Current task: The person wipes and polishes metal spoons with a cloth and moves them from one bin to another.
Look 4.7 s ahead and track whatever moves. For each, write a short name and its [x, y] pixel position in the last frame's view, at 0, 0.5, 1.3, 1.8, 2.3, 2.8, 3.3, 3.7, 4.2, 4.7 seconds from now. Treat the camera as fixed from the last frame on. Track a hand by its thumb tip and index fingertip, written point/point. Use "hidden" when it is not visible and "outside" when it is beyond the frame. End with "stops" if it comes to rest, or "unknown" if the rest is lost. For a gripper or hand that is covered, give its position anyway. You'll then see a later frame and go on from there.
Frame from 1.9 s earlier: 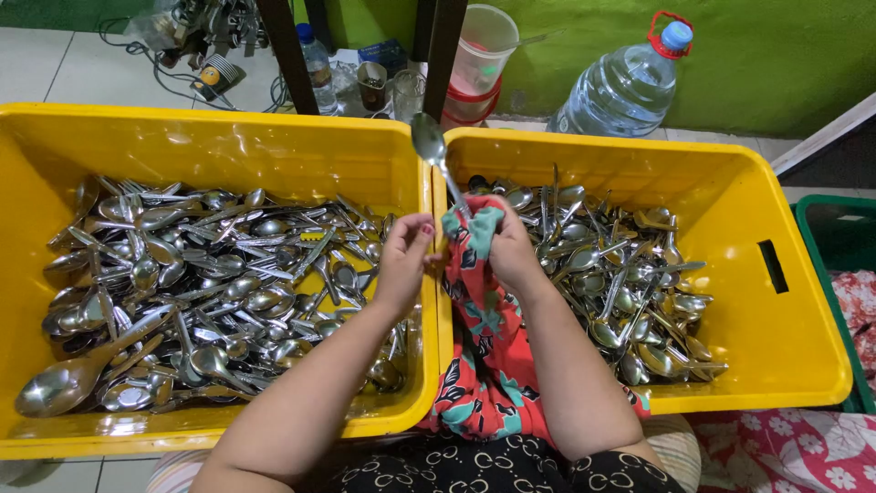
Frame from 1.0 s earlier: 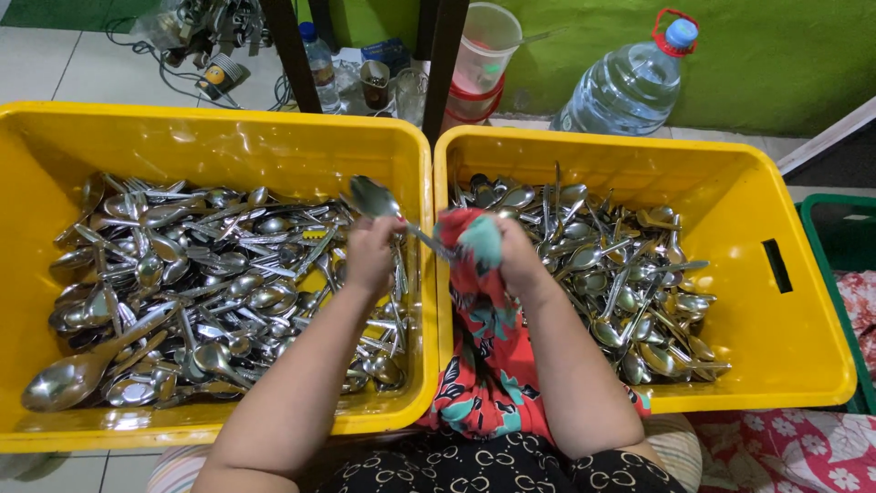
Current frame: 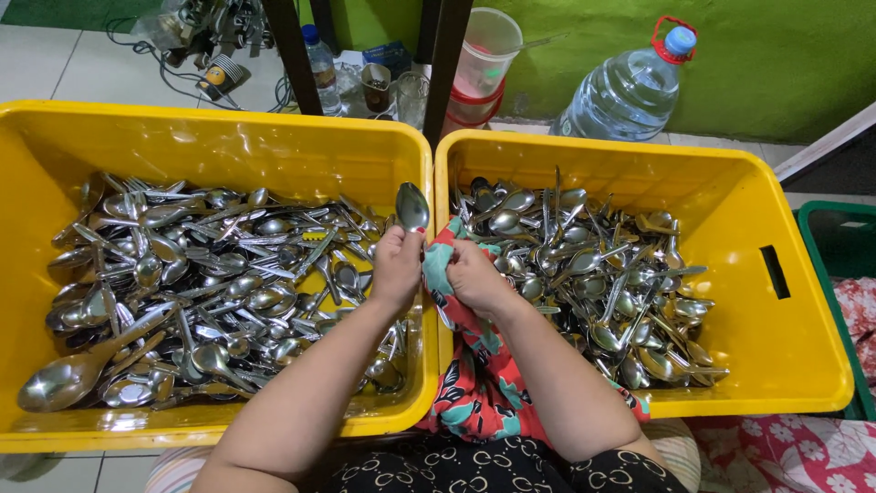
red and teal floral cloth: [479, 345] [481, 348] [477, 341] [484, 324] [484, 326] [482, 326] [483, 325] [482, 329] [501, 324] [489, 337]
metal spoon: [419, 236] [390, 225] [517, 189] hidden hidden hidden hidden hidden hidden hidden
metal spoon: hidden hidden hidden hidden hidden hidden [373, 226] [410, 244] [477, 276] hidden
left hand: [419, 230]/[423, 241] [382, 208]/[386, 213] [399, 207]/[414, 205] [386, 310]/[365, 280] [393, 294]/[389, 295] [386, 278]/[384, 271] [386, 226]/[388, 236] [458, 258]/[467, 252] [497, 325]/[487, 267] [482, 286]/[468, 254]
right hand: [429, 268]/[424, 263] [412, 285]/[409, 282] [458, 230]/[441, 221] [498, 211]/[482, 203] [492, 217]/[474, 203] [487, 219]/[473, 202] [476, 226]/[478, 187] [457, 234]/[456, 211] [531, 201]/[513, 186] [493, 211]/[500, 190]

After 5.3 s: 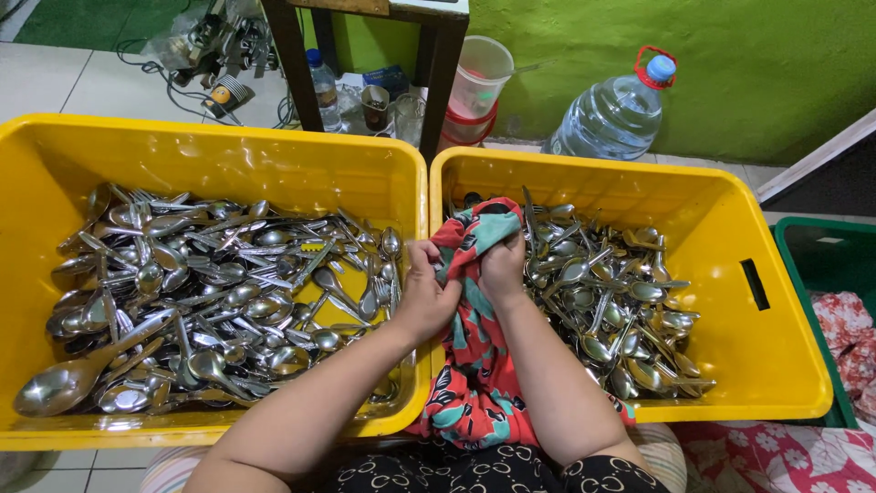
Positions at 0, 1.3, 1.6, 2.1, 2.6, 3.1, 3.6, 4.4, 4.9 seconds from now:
metal spoon: hidden hidden [457, 274] [455, 266] [452, 259] [453, 261] hidden hidden [436, 255]
left hand: [454, 277]/[435, 253] [450, 269]/[448, 275] [455, 277]/[450, 283] [440, 273]/[439, 273] [450, 258]/[450, 264] [451, 262]/[444, 273] [435, 265]/[433, 269] [434, 273]/[431, 272] [438, 266]/[429, 272]
right hand: [486, 226]/[488, 215] [461, 240]/[465, 204] [499, 216]/[507, 187] [463, 269]/[445, 248] [490, 219]/[477, 206] [480, 226]/[486, 205] [464, 237]/[458, 222] [450, 253]/[447, 242] [469, 234]/[460, 224]

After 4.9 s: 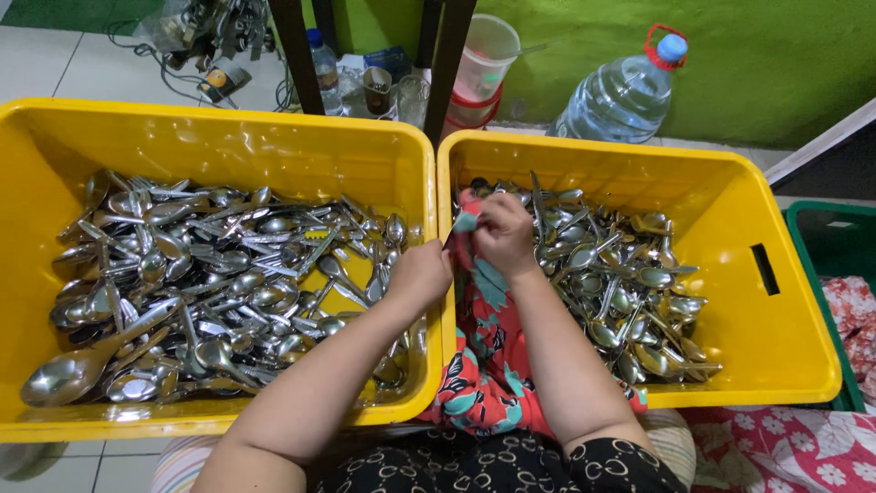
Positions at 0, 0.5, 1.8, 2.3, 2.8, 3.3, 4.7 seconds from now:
red and teal floral cloth: [490, 336] [486, 333] [496, 332] [502, 316] [491, 344] stops
right hand: [481, 220]/[473, 209] [474, 214]/[481, 211] [496, 217]/[485, 200] [538, 206]/[533, 198] [462, 249]/[457, 230] stops

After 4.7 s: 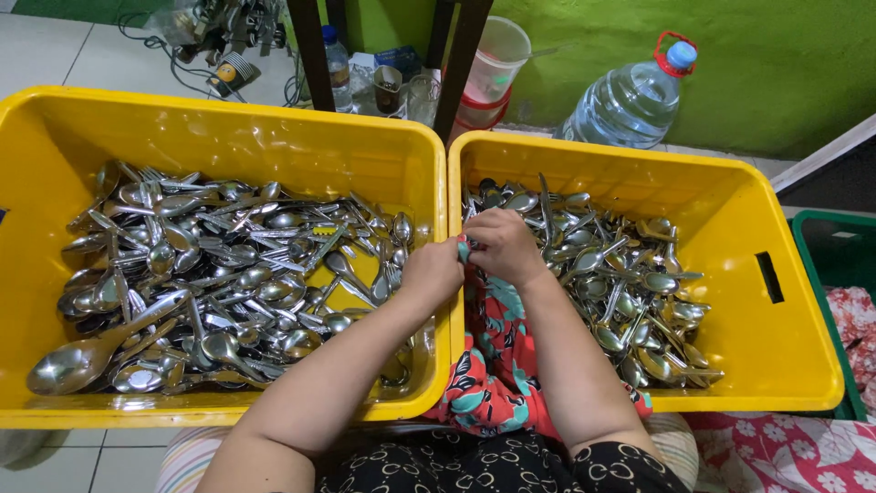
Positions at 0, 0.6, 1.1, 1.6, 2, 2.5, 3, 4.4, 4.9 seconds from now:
red and teal floral cloth: [498, 345] [498, 344] [492, 338] [489, 336] [489, 336] [489, 332] [489, 336] [503, 330] [501, 326]
metal spoon: hidden hidden [463, 231] [460, 231] [465, 222] [463, 228] [464, 226] hidden [476, 248]
left hand: [456, 259]/[454, 253] [456, 256]/[455, 250] [459, 244]/[452, 251] [461, 240]/[454, 244] [464, 236]/[460, 237] [462, 243]/[456, 245] [466, 242]/[461, 240] [470, 247]/[464, 257] [473, 252]/[465, 256]
right hand: [470, 251]/[466, 235] [469, 246]/[463, 230] [492, 210]/[491, 209] [501, 213]/[478, 212] [499, 209]/[482, 213] [509, 208]/[491, 210] [488, 214]/[475, 218] [484, 233]/[497, 186] [501, 213]/[507, 198]

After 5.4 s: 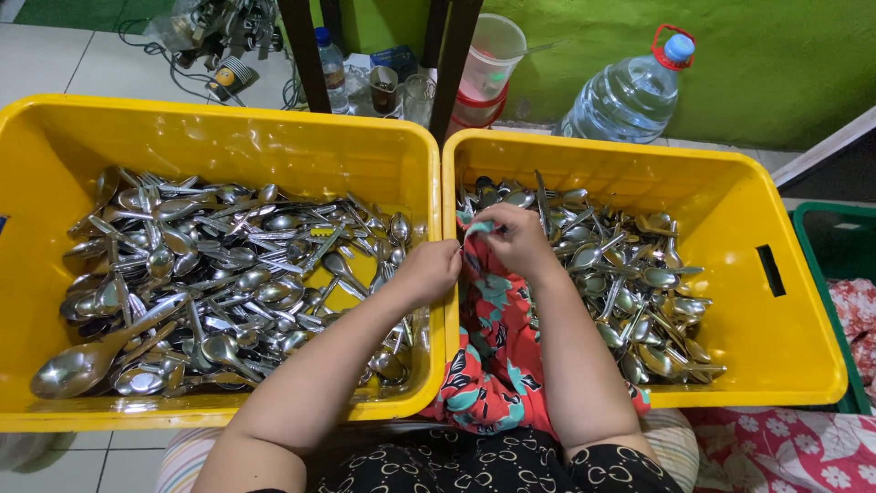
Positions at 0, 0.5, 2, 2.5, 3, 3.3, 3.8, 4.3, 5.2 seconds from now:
left hand: [459, 255]/[456, 260] [463, 244]/[459, 251] [471, 253]/[465, 265] [469, 242]/[463, 266] [478, 254]/[477, 269] [463, 244]/[470, 259] [477, 255]/[475, 266] stops
right hand: [485, 234]/[476, 219] [499, 211]/[488, 209] [496, 214]/[487, 214] [482, 227]/[495, 165] [504, 204]/[488, 202] [487, 223]/[479, 188] [495, 214]/[485, 197] [501, 209]/[495, 208] [512, 204]/[496, 213]

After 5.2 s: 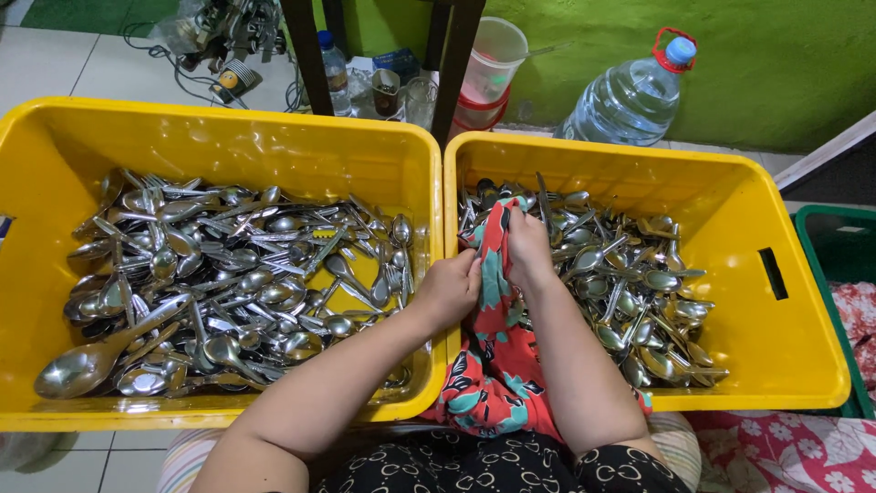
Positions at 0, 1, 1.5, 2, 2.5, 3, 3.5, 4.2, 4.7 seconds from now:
metal spoon: hidden [479, 249] [482, 245] [485, 250] [487, 253] [488, 257] [489, 260] [478, 229] hidden
left hand: [482, 262]/[476, 266] [476, 269]/[469, 266] [475, 263]/[469, 259] [476, 263]/[471, 260] [478, 264]/[472, 262] [480, 269]/[473, 263] [477, 271]/[472, 267] [477, 267]/[476, 240] [469, 261]/[465, 258]
right hand: [513, 205]/[497, 215] [505, 208]/[488, 216] [504, 212]/[482, 215] [522, 205]/[506, 204] [524, 201]/[502, 206] [519, 201]/[499, 211] [518, 217]/[510, 220] [484, 239]/[493, 199] [488, 219]/[491, 201]

